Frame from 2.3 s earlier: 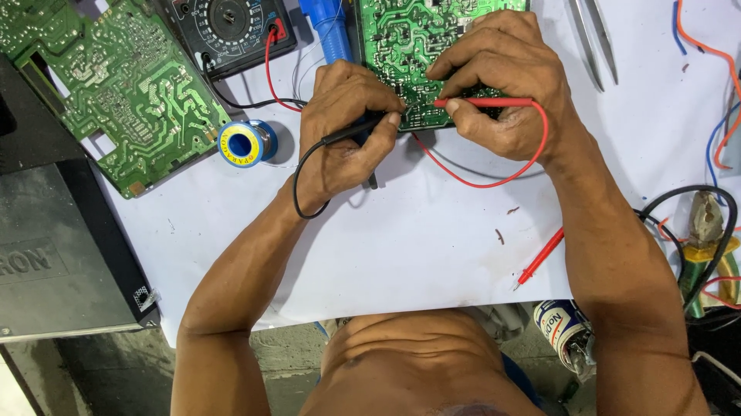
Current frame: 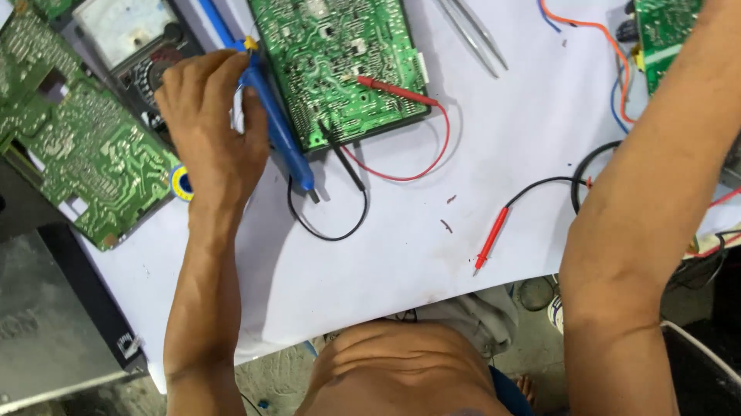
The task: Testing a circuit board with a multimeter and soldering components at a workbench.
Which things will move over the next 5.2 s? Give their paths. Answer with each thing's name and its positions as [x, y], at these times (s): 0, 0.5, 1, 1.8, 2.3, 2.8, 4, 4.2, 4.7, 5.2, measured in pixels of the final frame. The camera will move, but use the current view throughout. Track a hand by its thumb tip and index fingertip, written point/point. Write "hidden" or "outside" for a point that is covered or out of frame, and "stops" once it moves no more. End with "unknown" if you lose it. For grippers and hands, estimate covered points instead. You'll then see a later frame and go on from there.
black multimeter probe: [345, 162] [345, 162] [398, 151] [392, 182] stops
orange soldering iron: hidden hidden [631, 42] [570, 11] hidden hidden [554, 47] [553, 46] stops
thin solder wire: hidden hidden [297, 156] [284, 151] [248, 160] [254, 129] [286, 143] stops

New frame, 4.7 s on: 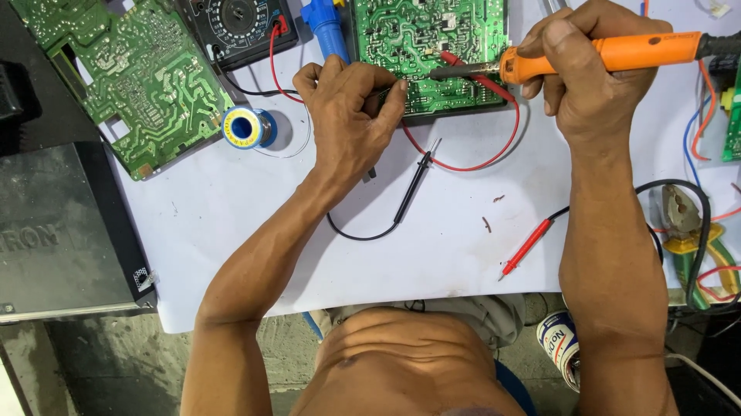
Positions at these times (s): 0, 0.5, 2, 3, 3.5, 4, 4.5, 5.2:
red multimeter probe: [480, 79] [480, 79] [480, 79] [470, 66] [515, 24] [541, 22] stops
orange soldering iron: [593, 57] [592, 55] [586, 55] [534, 41] [554, 38] [639, 43] [625, 41] [626, 39]
bright green circuit board: [430, 45] [430, 45] [430, 45] [433, 42] [449, 44] [463, 42] stops
thin solder wire: [304, 146] [305, 145] [305, 146] [306, 146] [314, 139] [323, 133] stops
left hand: [401, 84]/[393, 95] [401, 83]/[393, 93] [398, 78]/[392, 85] [390, 65]/[385, 64] [407, 69]/[400, 71] [433, 52]/[424, 59] stops
right hand: [558, 22]/[542, 47] [561, 21]/[542, 50] [555, 20]/[531, 47] [471, 69]/[489, 8] [534, 37]/outside [648, 6]/[605, 16] [620, 0]/[575, 13] [624, 2]/[582, 17]

